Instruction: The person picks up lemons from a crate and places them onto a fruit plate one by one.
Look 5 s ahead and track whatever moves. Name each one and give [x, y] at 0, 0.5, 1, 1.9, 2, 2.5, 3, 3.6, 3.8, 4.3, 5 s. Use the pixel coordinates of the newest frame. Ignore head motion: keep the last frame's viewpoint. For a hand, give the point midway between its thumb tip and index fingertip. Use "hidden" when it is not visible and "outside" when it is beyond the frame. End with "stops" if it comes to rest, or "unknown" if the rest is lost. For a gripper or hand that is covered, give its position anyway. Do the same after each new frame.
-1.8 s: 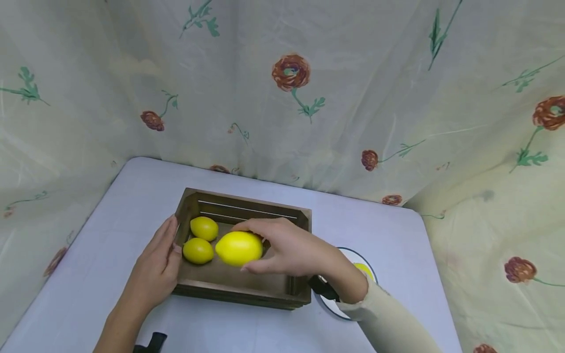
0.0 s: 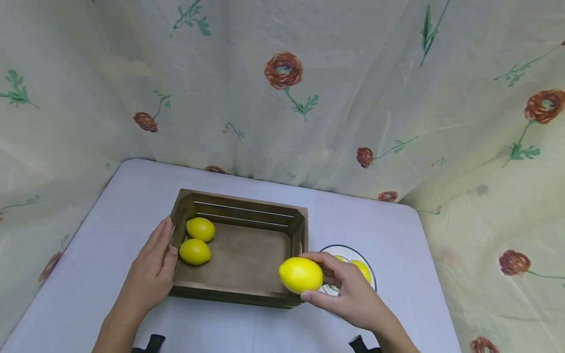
yellow lemon: [301, 275] [317, 274] [328, 278] [331, 292] [332, 293] [333, 294] [334, 290] [333, 287] [333, 288] [330, 292] [330, 292]
right hand: [305, 268] [321, 266] [328, 271] [334, 284] [335, 285] [338, 286] [340, 284] [342, 283] [343, 282] [347, 270] [333, 249]

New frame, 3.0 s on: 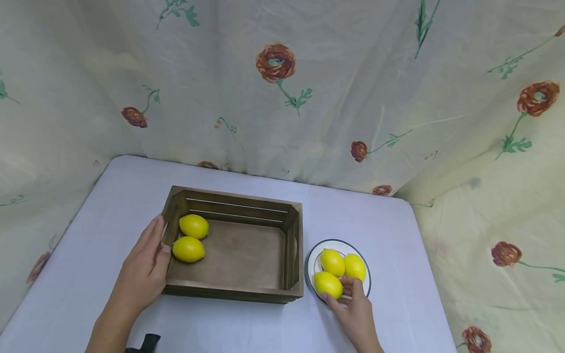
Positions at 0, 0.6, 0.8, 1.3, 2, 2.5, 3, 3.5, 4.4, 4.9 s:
right hand: [335, 279] [337, 278] [338, 277] [342, 265] [328, 244] [300, 232] [268, 231] [234, 239] [206, 243] [203, 245]

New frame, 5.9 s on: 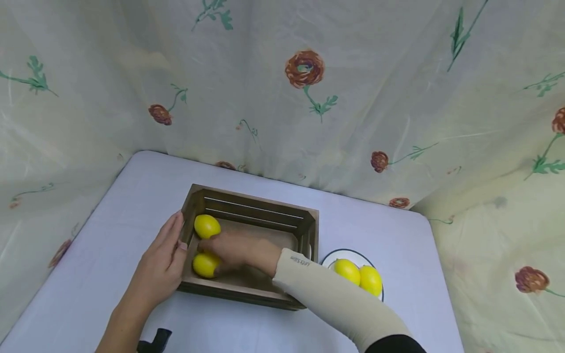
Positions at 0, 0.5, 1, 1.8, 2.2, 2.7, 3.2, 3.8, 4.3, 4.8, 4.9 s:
yellow lemon: [207, 264] [211, 269] [210, 270] [207, 268] [210, 260] [217, 250] [238, 249] [275, 260] [310, 271] [338, 275] [344, 277]
right hand: [219, 258] [222, 265] [221, 267] [222, 263] [225, 253] [230, 244] [248, 245] [281, 256] [314, 265] [339, 270] [344, 272]

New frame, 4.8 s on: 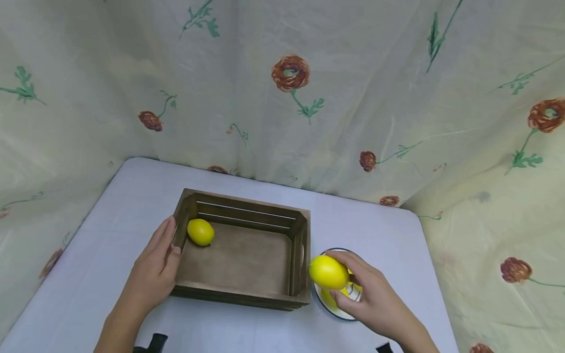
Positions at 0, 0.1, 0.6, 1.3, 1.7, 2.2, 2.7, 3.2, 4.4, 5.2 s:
yellow lemon: [328, 272] [334, 273] [355, 289] [361, 297] [362, 300] [364, 302] [362, 300] [360, 300] [356, 296] [356, 296]
right hand: [330, 267] [335, 269] [352, 283] [362, 289] [362, 292] [366, 294] [366, 293] [364, 293] [363, 272] [332, 245]

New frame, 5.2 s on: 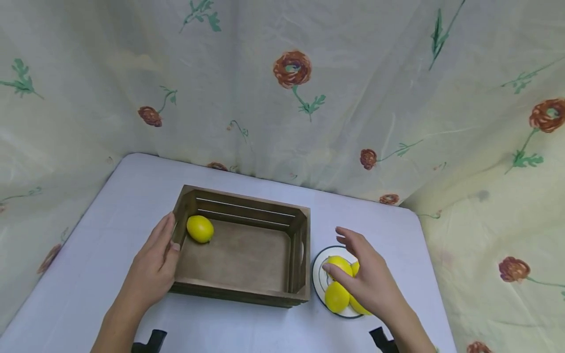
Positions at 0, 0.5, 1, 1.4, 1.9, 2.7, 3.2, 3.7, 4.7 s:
yellow lemon: [200, 228] [200, 228] [200, 228] [200, 228] [200, 228] [200, 230] [205, 242] [206, 246] [205, 249]
right hand: [332, 243] [293, 234] [248, 234] [231, 231] [217, 228] [211, 235] [216, 240] [216, 243] [214, 245]

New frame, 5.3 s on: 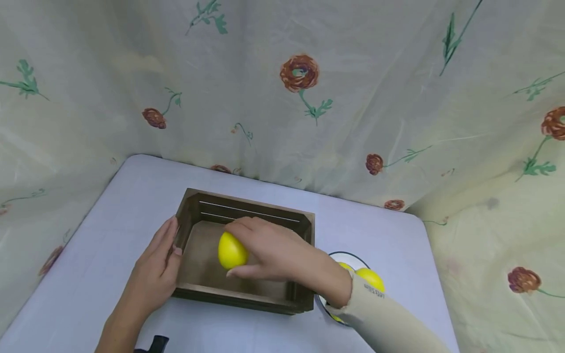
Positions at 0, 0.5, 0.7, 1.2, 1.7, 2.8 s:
yellow lemon: [233, 251] [268, 246] [286, 250] [331, 252] [332, 276] [326, 280]
right hand: [238, 248] [271, 244] [287, 246] [329, 248] [331, 268] [325, 274]

